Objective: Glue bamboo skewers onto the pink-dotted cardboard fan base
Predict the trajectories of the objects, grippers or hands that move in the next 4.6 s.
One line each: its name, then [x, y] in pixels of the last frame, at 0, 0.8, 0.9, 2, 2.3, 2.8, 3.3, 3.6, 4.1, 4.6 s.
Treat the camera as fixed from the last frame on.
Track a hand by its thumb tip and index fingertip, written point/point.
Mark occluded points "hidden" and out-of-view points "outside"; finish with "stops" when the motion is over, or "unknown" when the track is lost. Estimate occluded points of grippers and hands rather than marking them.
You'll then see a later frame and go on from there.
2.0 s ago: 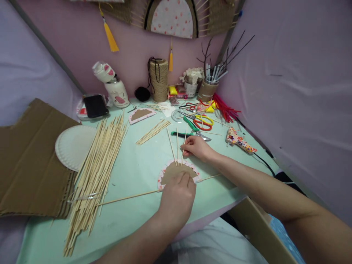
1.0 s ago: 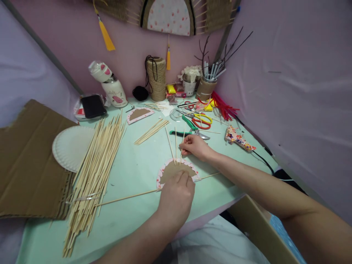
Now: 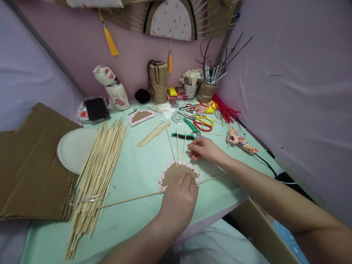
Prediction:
thin bamboo skewer: hidden hidden hidden hidden hidden hidden [146, 115] [200, 166] [214, 189] [208, 183]
left hand: [193, 183]/[196, 184] [211, 201]/[208, 208] [209, 200]/[207, 207] [193, 189]/[194, 186] [163, 161]/[163, 158] [151, 134]/[147, 129] [144, 121]/[143, 117] [194, 175]/[198, 177] [191, 189]/[197, 189] [198, 184]/[201, 172]
right hand: [185, 146]/[190, 149] [231, 172]/[229, 170] [231, 174]/[228, 172] [217, 175]/[216, 174] [213, 178]/[211, 177] [216, 182]/[213, 181] [238, 171]/[236, 168] [241, 143]/[244, 136] [234, 144]/[240, 136] [235, 143]/[241, 137]

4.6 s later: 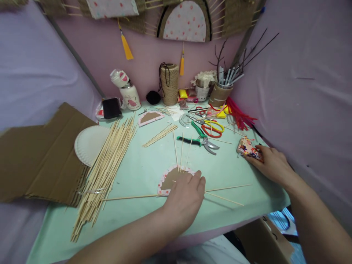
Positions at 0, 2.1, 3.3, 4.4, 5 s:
thin bamboo skewer: [210, 194] [203, 195] [171, 168] [173, 168] [137, 148]
left hand: [198, 193]/[203, 181] [188, 193]/[197, 186] [169, 183]/[171, 171] [171, 180]/[171, 170] [149, 155]/[160, 155]

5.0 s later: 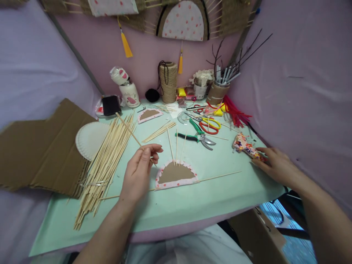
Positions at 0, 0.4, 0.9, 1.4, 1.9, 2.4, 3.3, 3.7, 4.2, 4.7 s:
thin bamboo skewer: [137, 141] [152, 149] [196, 192] [190, 186] stops
left hand: [148, 147]/[159, 148] [161, 156]/[167, 158] [187, 184]/[188, 183] [179, 179]/[182, 179] [180, 179]/[182, 179] stops
right hand: [253, 157]/[254, 150] [243, 151]/[248, 142] [210, 152]/[207, 149] [184, 156]/[184, 155] stops

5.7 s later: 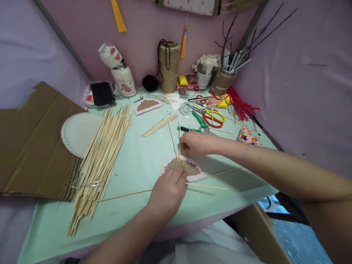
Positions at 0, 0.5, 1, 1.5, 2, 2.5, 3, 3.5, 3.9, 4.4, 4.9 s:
right hand: [188, 153]/[185, 151] [188, 153]/[185, 151] [188, 152]/[185, 151] [188, 153]/[185, 151] [188, 153]/[185, 151] [187, 154]/[185, 150] [179, 147]/[178, 147] [177, 155]/[183, 148] [177, 155]/[183, 150] [179, 155]/[184, 149] [181, 155]/[184, 149]

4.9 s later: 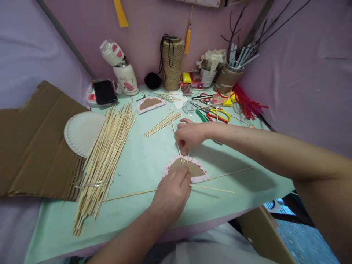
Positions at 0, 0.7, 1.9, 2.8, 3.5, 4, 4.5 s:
thin bamboo skewer: [202, 187] [201, 187] [201, 187] [174, 132] [180, 140] stops
left hand: [187, 181]/[191, 175] [188, 181]/[192, 175] [188, 180]/[192, 174] [175, 140]/[176, 145] [183, 138]/[182, 140] stops
right hand: [184, 155]/[188, 149] [185, 156]/[189, 149] [184, 155]/[187, 149] [204, 142]/[203, 145] [197, 146]/[197, 150] [197, 188]/[196, 166] [195, 186]/[195, 165]

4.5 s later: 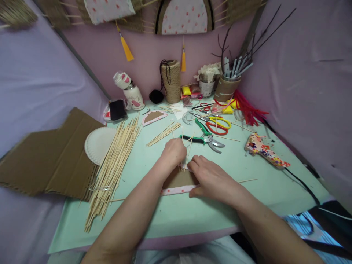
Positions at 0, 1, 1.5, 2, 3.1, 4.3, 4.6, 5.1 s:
thin bamboo skewer: [180, 149] [180, 149] [180, 149] [180, 149] [179, 149] [178, 148] [177, 147] [180, 129]
left hand: [180, 148]/[181, 149] [180, 149]/[181, 148] [180, 149]/[181, 149] [182, 151]/[181, 148] [180, 149]/[182, 149] [182, 146]/[181, 148] [183, 145]/[181, 147] [180, 132]/[186, 139]
right hand: [192, 194]/[191, 174] [192, 195]/[191, 173] [192, 195]/[191, 173] [192, 195]/[191, 174] [192, 195]/[191, 173] [191, 194]/[191, 174] [192, 195]/[192, 173] [201, 187]/[200, 163]

